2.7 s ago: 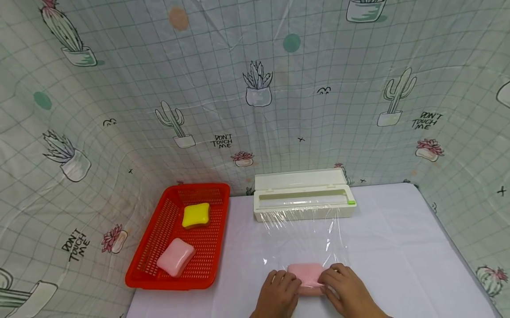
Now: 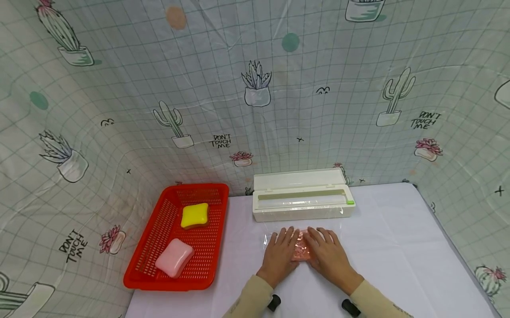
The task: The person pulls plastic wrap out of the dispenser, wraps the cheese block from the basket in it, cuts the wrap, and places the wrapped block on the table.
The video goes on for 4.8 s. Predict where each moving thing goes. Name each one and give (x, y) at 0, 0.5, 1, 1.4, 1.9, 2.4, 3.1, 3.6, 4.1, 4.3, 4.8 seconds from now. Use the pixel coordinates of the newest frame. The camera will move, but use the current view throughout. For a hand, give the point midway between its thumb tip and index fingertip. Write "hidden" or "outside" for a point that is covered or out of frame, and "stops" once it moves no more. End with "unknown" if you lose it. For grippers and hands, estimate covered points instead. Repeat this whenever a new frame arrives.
salmon-pink cheese block: (300, 246) (301, 242) (300, 238) (300, 238) (301, 236) (297, 229) stops
clear plastic wrap sheet: (301, 234) (301, 233) (300, 232) (300, 232) (302, 233) (291, 232) stops
left hand: (299, 245) (296, 242) (295, 239) (295, 237) (299, 238) (307, 230) (319, 219) (330, 212) (342, 208) stops
right hand: (307, 244) (307, 240) (306, 237) (307, 236) (322, 219) (342, 202) (343, 202) (344, 202) (345, 203) stops

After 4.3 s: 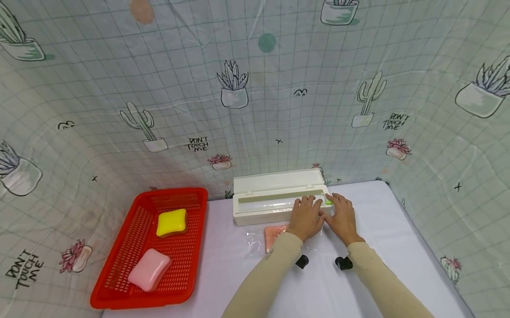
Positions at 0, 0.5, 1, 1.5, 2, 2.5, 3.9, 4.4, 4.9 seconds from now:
green cutter slider: (328, 202) (328, 202) (328, 202) (329, 203) (329, 202) (330, 203) (318, 203) (308, 205) (302, 205)
left hand: (323, 206) (324, 206) (326, 205) (328, 200) (325, 202) (328, 202) (316, 202) (307, 202) (301, 203)

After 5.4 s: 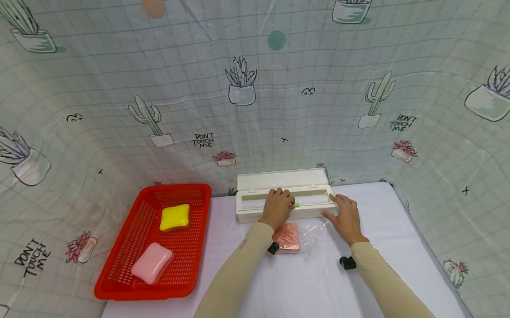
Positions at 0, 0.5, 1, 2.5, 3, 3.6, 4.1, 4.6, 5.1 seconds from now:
green cutter slider: (296, 205) (291, 206) (291, 206) (275, 206) (263, 208) (261, 209) (261, 209) (258, 209) (251, 209)
left hand: (295, 203) (290, 204) (290, 204) (276, 205) (263, 207) (261, 207) (261, 207) (259, 207) (251, 208)

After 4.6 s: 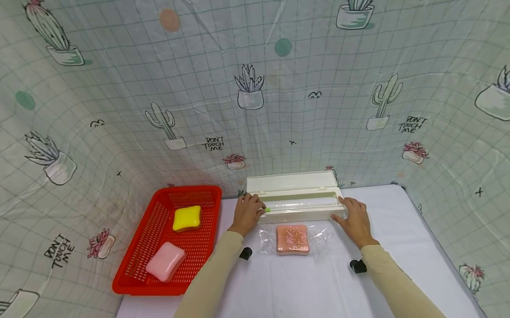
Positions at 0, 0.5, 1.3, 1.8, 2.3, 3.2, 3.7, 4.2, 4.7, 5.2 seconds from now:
green cutter slider: (267, 210) (260, 211) (253, 211) stops
left hand: (268, 209) (260, 209) (252, 208) (250, 209) (250, 208) (260, 212) (259, 216) (257, 228) (257, 235) (258, 240)
right hand: (337, 206) (337, 206) (337, 206) (338, 206) (338, 206) (338, 206) (336, 217) (338, 235) (336, 241) (338, 241)

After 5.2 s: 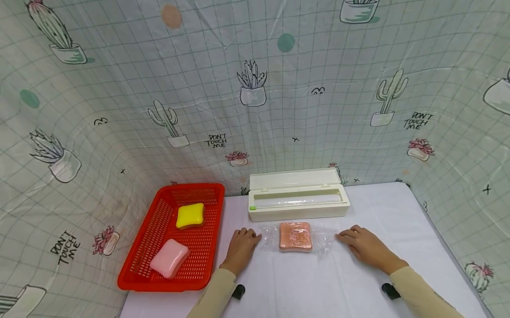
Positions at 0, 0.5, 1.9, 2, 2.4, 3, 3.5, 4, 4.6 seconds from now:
clear plastic wrap sheet: (296, 238) (297, 238) (296, 242) (297, 245) (298, 251) (297, 248) stops
left hand: (261, 237) (260, 235) (290, 236) (289, 235) (289, 236) (292, 252) (294, 261) (293, 253) (292, 247)
right hand: (342, 239) (345, 238) (303, 248) (303, 249) (309, 251) (311, 256) (311, 254) (310, 253) (309, 247)

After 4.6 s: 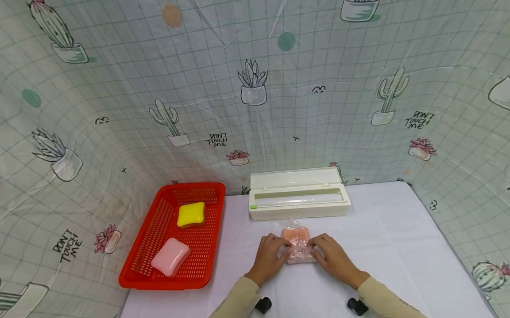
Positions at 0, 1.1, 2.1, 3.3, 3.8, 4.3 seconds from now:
salmon-pink cheese block: (297, 245) (296, 245) (298, 257) stops
clear plastic wrap sheet: (297, 243) (296, 243) (297, 253) stops
left hand: (293, 246) (295, 255) (294, 266) (290, 233) (289, 230) (292, 235)
right hand: (309, 246) (305, 256) (306, 267) (304, 230) (305, 233) (304, 237)

